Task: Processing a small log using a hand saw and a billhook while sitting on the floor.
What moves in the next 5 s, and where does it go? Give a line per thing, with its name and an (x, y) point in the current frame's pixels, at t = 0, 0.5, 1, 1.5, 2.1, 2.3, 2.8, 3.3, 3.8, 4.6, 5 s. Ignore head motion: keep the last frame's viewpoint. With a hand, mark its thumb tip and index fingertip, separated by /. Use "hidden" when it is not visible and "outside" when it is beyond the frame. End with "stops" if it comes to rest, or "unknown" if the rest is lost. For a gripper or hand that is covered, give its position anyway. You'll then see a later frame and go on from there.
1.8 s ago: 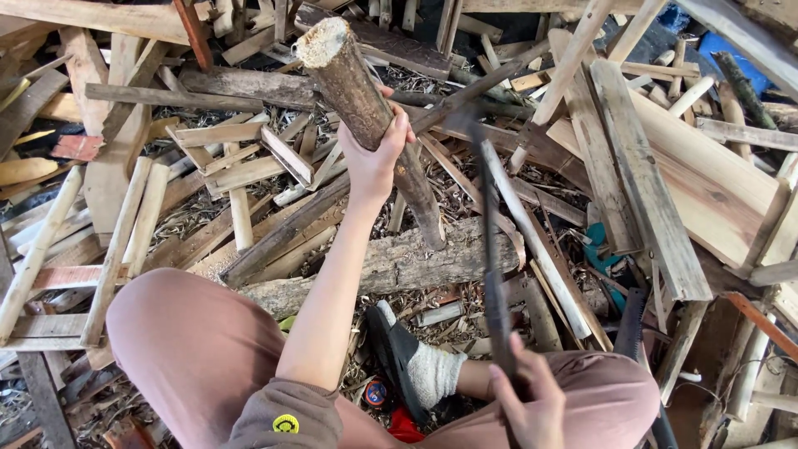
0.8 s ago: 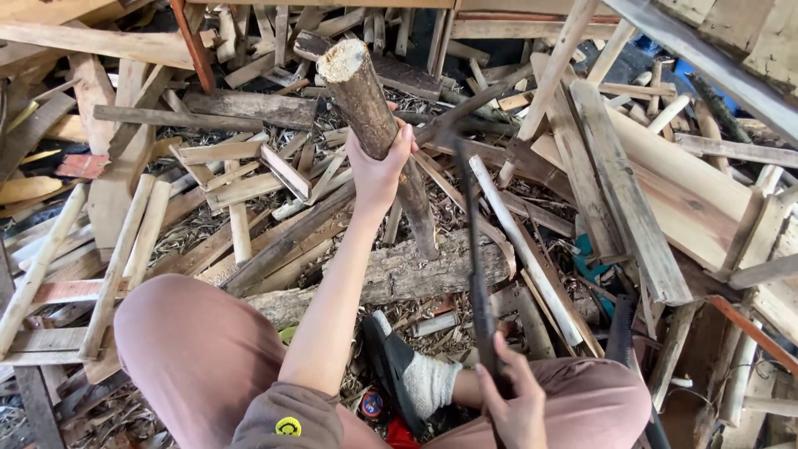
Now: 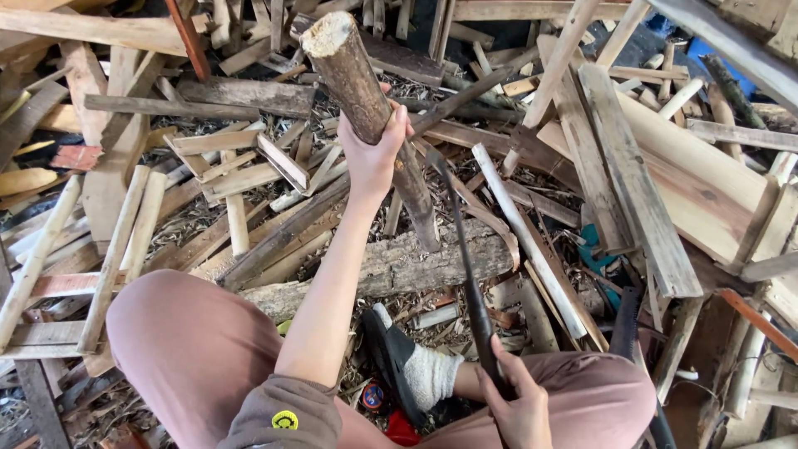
small bark-covered log: (380, 132) (376, 138) (373, 141) (298, 178) (310, 178) (305, 178) (302, 168) (302, 161) (305, 160) (317, 167) (306, 167)
long-handled billhook: (475, 299) (470, 295) (456, 313) (449, 309) (419, 301) (421, 295) (411, 301) (412, 296) (405, 301) (423, 285) (408, 296)
left hand: (404, 110)/(391, 85) (399, 117)/(384, 92) (408, 144)/(392, 125) (342, 164)/(332, 159) (355, 168)/(344, 160) (346, 170)/(331, 159) (337, 160)/(322, 151) (335, 150)/(325, 142) (334, 153)/(327, 142) (357, 159)/(337, 145) (349, 163)/(330, 151)
right hand: (479, 377)/(493, 342) (473, 373)/(487, 334) (446, 353)/(469, 349) (436, 287)/(433, 298) (414, 301)/(409, 305) (414, 297)/(417, 297) (407, 296)/(413, 295) (408, 291)/(415, 291) (402, 298)/(408, 297) (417, 282)/(420, 288) (404, 290)/(408, 292)

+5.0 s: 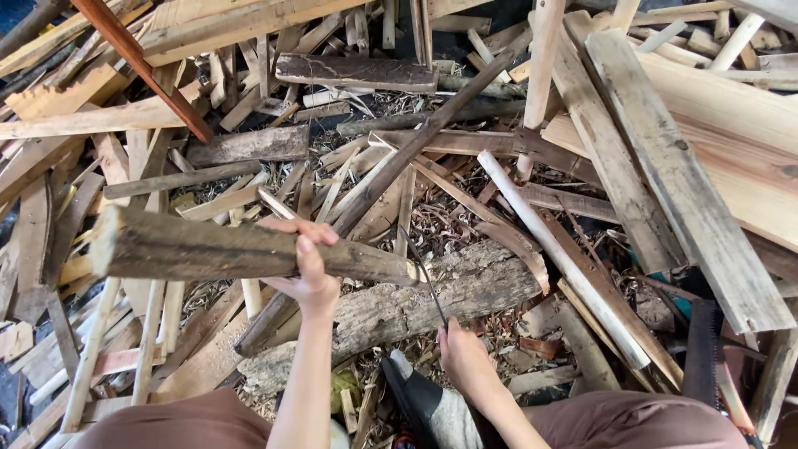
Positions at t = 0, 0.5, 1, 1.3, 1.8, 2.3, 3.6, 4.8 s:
small bark-covered log: (259, 253) (265, 245) (270, 236) (282, 231) (283, 215) (292, 213) (273, 213) (256, 228)
long-handled billhook: (449, 334) (454, 319) (456, 328) (457, 321) (450, 323) (458, 318) (456, 314) (470, 311)
left hand: (311, 233)/(289, 224) (317, 229)/(287, 213) (321, 219)/(310, 208) (328, 216)/(309, 207) (315, 193)/(301, 188) (317, 188)/(295, 183) (309, 189)/(280, 192) (310, 216)/(295, 208)
right hand: (442, 329)/(451, 328) (447, 323)/(456, 328) (453, 325)/(452, 336) (449, 320)/(453, 324) (442, 319)/(448, 327) (449, 315)/(452, 326) (441, 311)/(444, 328) (453, 308)/(453, 328)

